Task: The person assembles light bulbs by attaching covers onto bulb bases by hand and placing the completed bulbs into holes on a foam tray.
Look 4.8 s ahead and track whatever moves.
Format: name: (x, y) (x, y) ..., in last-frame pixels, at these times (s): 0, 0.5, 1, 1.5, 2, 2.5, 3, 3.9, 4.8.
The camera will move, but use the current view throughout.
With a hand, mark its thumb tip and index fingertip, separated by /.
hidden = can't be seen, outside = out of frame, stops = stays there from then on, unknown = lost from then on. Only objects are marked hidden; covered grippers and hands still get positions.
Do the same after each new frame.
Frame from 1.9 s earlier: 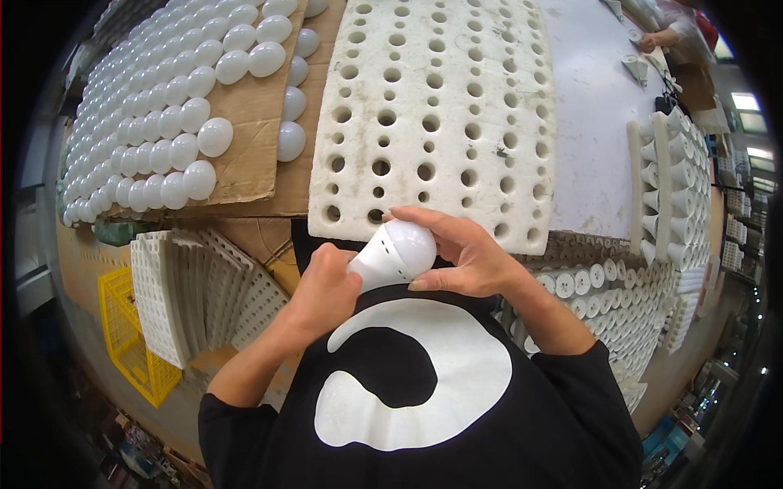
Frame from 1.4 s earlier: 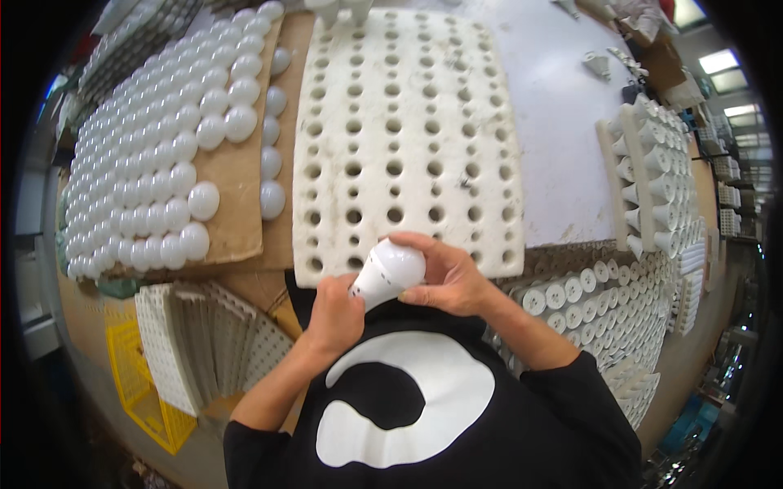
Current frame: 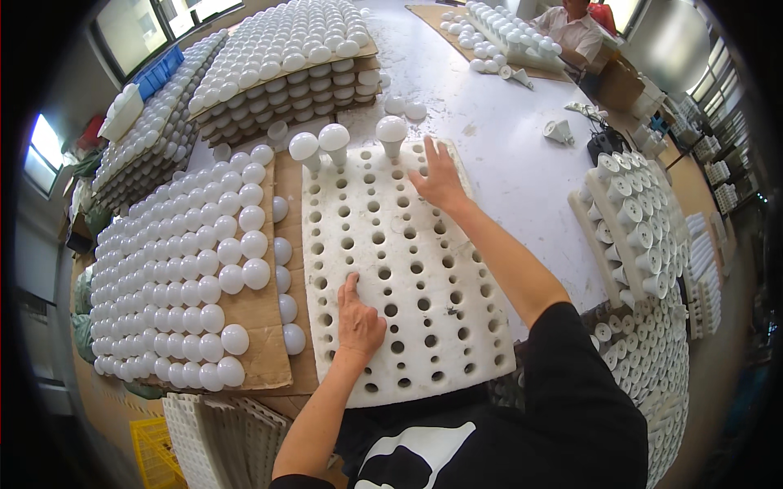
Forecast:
white conical LED bulb base: (557, 133) (557, 133) (557, 133) (560, 134) (524, 163) (544, 216) (347, 408) (327, 429) (381, 409)
white dome bulb cover: (234, 339) (234, 339) (234, 339) (234, 339) (234, 339) (234, 339) (234, 339) (292, 349) (426, 381)
left hand: (374, 317)/(370, 313) (442, 260)/(435, 258) (451, 266)/(445, 265) (446, 272)/(445, 264) (452, 262)/(444, 261) (453, 303)/(451, 301) (359, 401)/(362, 388) (322, 431)/(337, 424) (361, 421)/(378, 406)
right hand: (413, 173)/(429, 140) (460, 219)/(473, 202) (525, 146)/(537, 139) (539, 128)/(559, 123) (517, 162)/(522, 160) (529, 214)/(531, 212) (350, 421)/(335, 407) (291, 352)/(279, 329) (447, 389)/(412, 356)

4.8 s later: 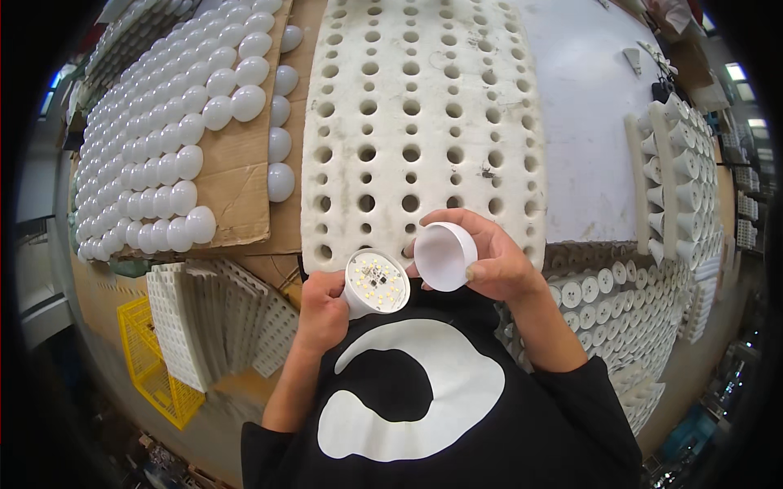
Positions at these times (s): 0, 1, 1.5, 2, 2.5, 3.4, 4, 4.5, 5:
white conical LED bulb base: (371, 286) (369, 294) (374, 298) (381, 306) (387, 342) (387, 311) (380, 367) (384, 300) (388, 269)
white dome bulb cover: (444, 256) (416, 275) (410, 289) (412, 299) (414, 344) (414, 308) (407, 377) (405, 302) (406, 255)
left hand: (342, 300)/(368, 283) (346, 307)/(350, 292) (354, 311)/(356, 298) (362, 317)/(359, 306) (365, 354)/(361, 350) (363, 317)/(363, 320) (349, 358)/(350, 363) (353, 299)/(351, 305) (362, 281)/(365, 285)
right hand: (470, 274)/(427, 218) (434, 306)/(404, 237) (416, 324)/(394, 253) (402, 310)/(382, 273) (400, 305)/(381, 323) (393, 264)/(386, 288) (391, 344)/(374, 349) (384, 270)/(384, 270) (393, 249)/(394, 227)

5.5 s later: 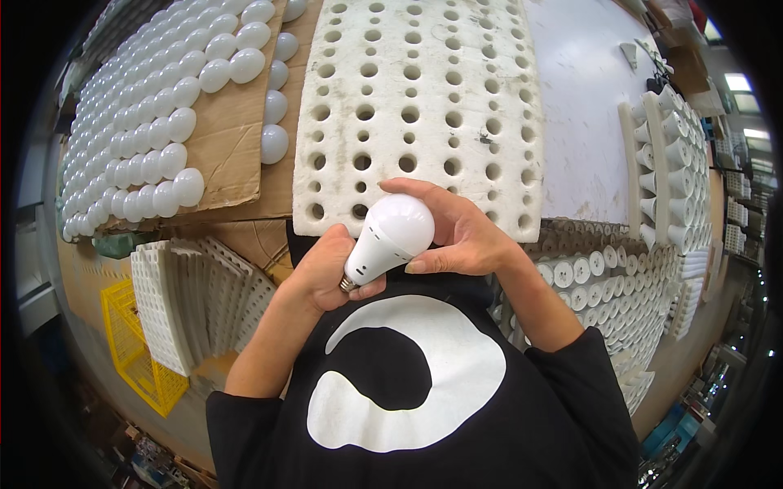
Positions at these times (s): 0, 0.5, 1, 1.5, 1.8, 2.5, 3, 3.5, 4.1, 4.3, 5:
white conical LED bulb base: (373, 254) (380, 228) (476, 89) outside outside stops
white dome bulb cover: (403, 224) (413, 195) (516, 73) outside outside stops
left hand: (376, 242)/(383, 251) (370, 227)/(384, 238) (388, 119)/(393, 116) (373, 113)/(366, 114) (374, 114)/(368, 116) (382, 101)/(377, 100) (387, 67)/(384, 63) (535, 91)/(530, 88) (531, 95)/(541, 81) stops
right hand: (409, 269)/(386, 183) (413, 241)/(398, 165) (489, 102)/(508, 60) outside outside (476, 52)/(497, 38) (474, 51)/(495, 40) (565, 58)/(564, 54) (619, 62)/(630, 66) (623, 60)/(637, 65) (624, 59)/(632, 70)

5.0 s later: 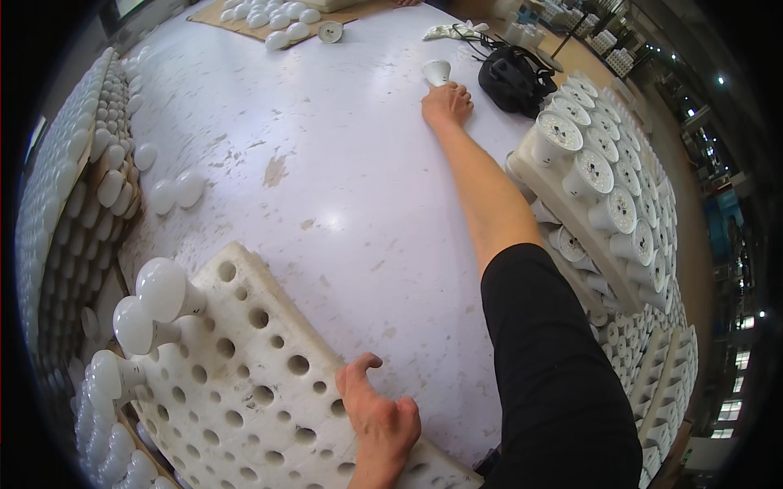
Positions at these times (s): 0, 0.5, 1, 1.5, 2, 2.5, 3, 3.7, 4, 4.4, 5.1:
white conical LED bulb base: (437, 75) (420, 93) (403, 193) outside outside outside outside outside outside stops
white dome bulb cover: (139, 469) (139, 469) (139, 469) (139, 469) (139, 469) outside outside outside stops
left hand: (386, 405)/(382, 368) (375, 382)/(374, 353) (365, 349)/(370, 331) outside outside outside outside outside outside outside outside
right hand: (434, 88)/(453, 89) (418, 111)/(435, 111) (394, 212)/(409, 205) outside outside outside/(176, 484) outside outside stops

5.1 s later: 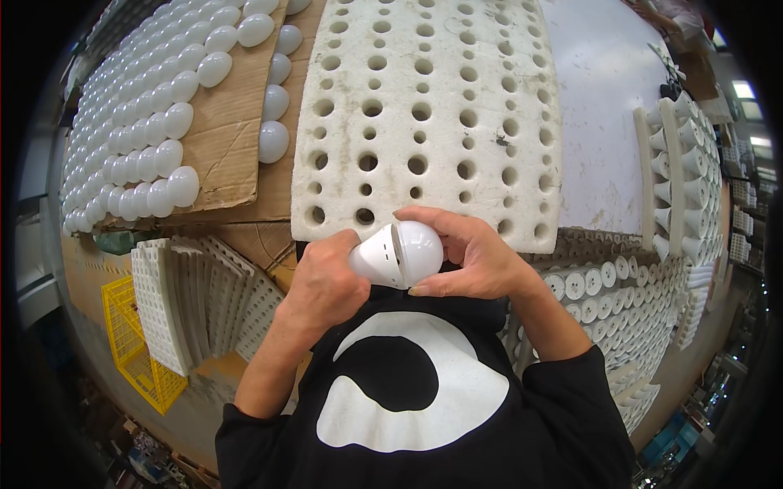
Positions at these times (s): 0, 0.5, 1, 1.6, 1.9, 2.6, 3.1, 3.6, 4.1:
white conical LED bulb base: (378, 257) (389, 243) (441, 182) (355, 182) (359, 142) (367, 130) (376, 134) stops
white dome bulb cover: (420, 253) (430, 241) (452, 207) (391, 177) (439, 151) (425, 123) (420, 132) (423, 134) (426, 137)
left hand: (359, 272)/(355, 261) (368, 253)/(366, 245) (428, 209)/(420, 206) (346, 193)/(352, 182) (338, 146)/(342, 139) (357, 120)/(361, 126) (362, 129)/(370, 134) (363, 131)/(363, 140) (362, 134)/(370, 136)
right hand: (418, 294)/(399, 215) (414, 275)/(398, 209) (451, 188)/(428, 167) (384, 180)/(378, 162) (429, 158)/(421, 141) (410, 127)/(414, 102) (408, 134)/(411, 107) (411, 136)/(413, 108) (414, 139)/(415, 110)

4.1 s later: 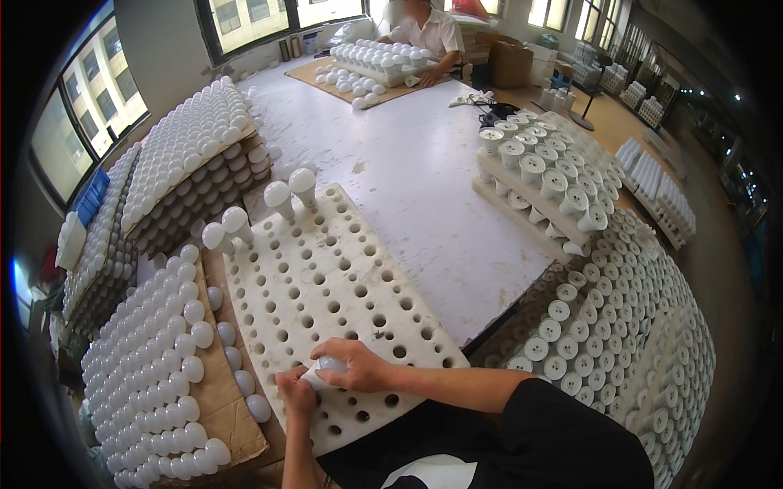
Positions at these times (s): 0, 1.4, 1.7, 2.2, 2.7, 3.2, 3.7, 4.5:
white conical LED bulb base: (314, 378) (339, 369) (343, 372) (347, 374) (335, 366) (336, 404) (345, 409) (339, 386)
white dome bulb cover: (332, 368) (358, 360) (362, 364) (363, 366) (351, 357) (324, 385) (338, 391) (339, 370)
left hand: (305, 380)/(311, 377) (326, 377)/(325, 372) (330, 379)/(327, 375) (333, 380)/(329, 376) (325, 376)/(325, 371) (333, 394)/(345, 388) (333, 417)/(344, 412) (341, 403)/(341, 403)
right hand: (325, 374)/(316, 355) (342, 334)/(334, 352) (342, 338)/(336, 357) (342, 339)/(339, 359) (332, 334)/(334, 348) (339, 414)/(303, 365) (356, 418)/(318, 372) (344, 387)/(327, 353)

